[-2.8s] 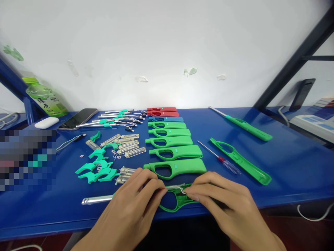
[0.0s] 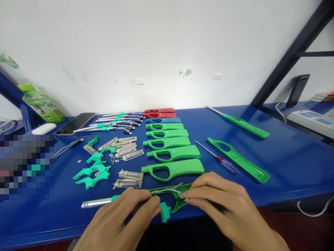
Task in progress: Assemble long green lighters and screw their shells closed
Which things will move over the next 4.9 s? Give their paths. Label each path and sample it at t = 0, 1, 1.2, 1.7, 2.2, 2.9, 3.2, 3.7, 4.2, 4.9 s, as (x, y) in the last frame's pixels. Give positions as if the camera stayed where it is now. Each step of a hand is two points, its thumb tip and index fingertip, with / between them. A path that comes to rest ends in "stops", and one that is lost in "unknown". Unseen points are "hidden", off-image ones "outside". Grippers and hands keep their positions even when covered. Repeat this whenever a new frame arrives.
green lighter shell half (base): (178, 195) (181, 196) (181, 196) (181, 195) (181, 194) (184, 192) (184, 191) stops
metal nozzle tube with teal collar: (111, 201) (108, 201) (108, 202) (107, 205) (107, 204) (110, 205) (111, 206) (113, 207) (115, 207) (116, 205)
teal plastic trigger: (164, 211) (172, 198) (174, 196) (172, 198) (173, 197) (175, 193) (177, 194) (181, 195) (180, 191) (179, 190)
left hand: (143, 216)/(157, 206) (152, 196)/(166, 196) (151, 197)/(170, 190) (146, 199)/(167, 194) (157, 193)/(168, 194) (163, 187)/(170, 189) (164, 187)/(171, 190) (166, 188)/(173, 191) (156, 189)/(173, 187) (151, 194)/(172, 186)
right hand: (189, 197)/(181, 197) (188, 198)/(183, 199) (188, 199)/(183, 200) (188, 197)/(183, 199) (192, 194)/(187, 203) (194, 190)/(192, 206) (195, 189)/(195, 207) (198, 188)/(202, 210) (196, 187)/(197, 200) (196, 187)/(194, 197)

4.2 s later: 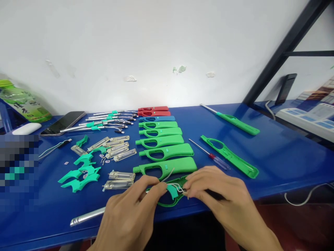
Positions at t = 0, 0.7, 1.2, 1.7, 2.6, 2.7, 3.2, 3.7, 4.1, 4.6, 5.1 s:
green lighter shell half (base): (177, 189) (177, 189) (177, 189) (177, 188) (176, 195) (176, 195) (177, 195) (175, 197) (175, 197) (175, 198) (178, 192)
metal nozzle tube with teal collar: (102, 211) (103, 210) (103, 209) (104, 209) (112, 209) (109, 211) (111, 210) (88, 218) (88, 217) (88, 216) (93, 207)
teal plastic trigger: (172, 191) (171, 190) (170, 190) (170, 190) (170, 196) (169, 196) (169, 197) (166, 200) (166, 199) (166, 199) (165, 196)
left hand: (148, 190)/(165, 187) (142, 195)/(164, 185) (162, 198)/(167, 187) (162, 196)/(167, 188) (135, 203)/(147, 189) (131, 203)/(143, 195) (127, 207)/(144, 199) (140, 198)/(155, 193) (140, 196)/(155, 192) (139, 198)/(155, 193) (137, 195)/(154, 191)
right hand: (188, 187)/(188, 199) (188, 186)/(186, 196) (187, 186)/(185, 197) (189, 187)/(183, 192) (186, 206)/(175, 194) (182, 211)/(171, 194) (180, 214)/(168, 197) (187, 202)/(169, 187) (187, 197)/(168, 185) (187, 196)/(171, 193) (233, 160)/(224, 152)

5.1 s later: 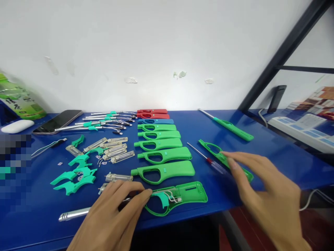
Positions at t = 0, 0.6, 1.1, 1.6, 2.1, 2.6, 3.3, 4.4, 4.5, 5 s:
metal nozzle tube with teal collar: (88, 211) (103, 207) stops
clear fuel tank: (119, 178) (119, 178) (119, 178) (122, 180) (165, 192) (200, 180) (197, 180) (197, 182) (196, 183) (192, 205)
left hand: (135, 199)/(152, 194) (106, 198)/(122, 186) (77, 177)/(87, 173) (103, 176)/(119, 174) (127, 196)/(152, 185) (101, 181)/(109, 179) (102, 163)/(106, 164) (116, 164)/(126, 163) (133, 174)/(141, 182) (180, 197)/(173, 201)
right hand: (230, 165)/(222, 157) (226, 165)/(221, 159) (218, 173)/(212, 162) unknown

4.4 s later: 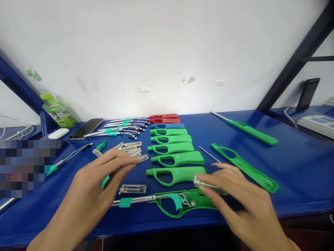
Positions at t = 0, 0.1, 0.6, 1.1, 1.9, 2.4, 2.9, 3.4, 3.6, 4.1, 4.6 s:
metal nozzle tube with teal collar: (124, 203) (124, 203) (124, 203) (124, 203) (124, 203) (124, 203) (116, 203) (121, 203) (122, 202) stops
clear fuel tank: (211, 186) (210, 188) (206, 209) (206, 205) (209, 216) (207, 212) (208, 195) (199, 197) (199, 197) (204, 188) (205, 188)
left hand: (134, 166)/(142, 165) (149, 175)/(156, 183) (193, 199)/(186, 203) (197, 203)/(189, 208) (196, 217)/(186, 222) (185, 200)/(188, 211) (165, 191)/(179, 187) (170, 192)/(184, 191) (172, 191)/(184, 190) (174, 189)/(186, 189) (176, 190)/(187, 192)
right hand: (205, 186)/(198, 181) (204, 188)/(197, 184) (201, 206)/(195, 211) (201, 201)/(195, 207) (201, 211)/(190, 217) (209, 212)/(196, 210) (198, 190)/(190, 188) (195, 192)/(188, 195) (192, 190)/(188, 196) (203, 188)/(196, 190) (202, 187)/(195, 190)

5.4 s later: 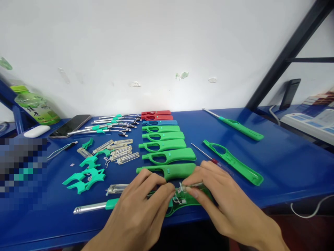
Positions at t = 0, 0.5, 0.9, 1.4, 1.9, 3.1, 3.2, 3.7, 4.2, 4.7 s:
metal nozzle tube with teal collar: (110, 204) (110, 204) (109, 204) (108, 205) (109, 204) (108, 204) (107, 205) (102, 205) (107, 205) (110, 203)
clear fuel tank: (195, 186) (189, 190) (187, 191) (187, 189) (187, 192) (193, 186) (192, 186) (191, 188) (192, 192) (192, 193)
left hand: (166, 188)/(178, 192) (166, 191)/(178, 193) (165, 191)/(178, 192) (165, 189)/(177, 190) (167, 193)/(178, 195) (168, 194)/(177, 188) (160, 193)/(171, 188) (151, 202)/(162, 194) (149, 208)/(164, 194) (148, 209)/(168, 193)
right hand: (189, 189)/(186, 193) (187, 191)/(186, 197) (187, 192)/(188, 203) (187, 192)/(183, 195) (188, 192)/(191, 202) (189, 190)/(183, 185) (190, 188)/(183, 184) (189, 190)/(182, 188) (190, 192)/(178, 189) (190, 196)/(176, 188)

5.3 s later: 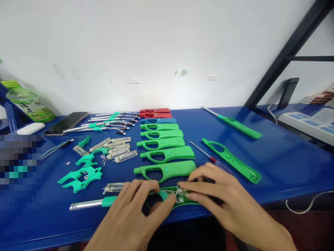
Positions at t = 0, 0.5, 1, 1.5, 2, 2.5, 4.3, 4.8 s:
green lighter shell half (base): (178, 197) (179, 198) (178, 198) (173, 208) (174, 204) (176, 205) hidden hidden
metal nozzle tube with teal collar: (108, 202) (107, 202) (104, 202) (81, 205) (112, 202) (74, 207) (65, 222) (88, 210)
teal plastic trigger: (164, 196) (164, 196) (166, 200) (164, 202) (164, 200) (165, 200) (173, 205) (175, 206)
green lighter shell half (cover): (233, 160) (232, 160) (213, 175) (180, 201) (179, 195) (178, 198) (183, 203) (185, 206)
left hand: (151, 207)/(171, 196) (158, 212)/(172, 195) (139, 204)/(163, 188) (121, 205)/(150, 190) (117, 200)/(145, 186) (128, 202)/(150, 188) (114, 224)/(141, 200) (125, 231)/(147, 201)
right hand: (189, 194)/(175, 185) (234, 170)/(229, 154) unknown

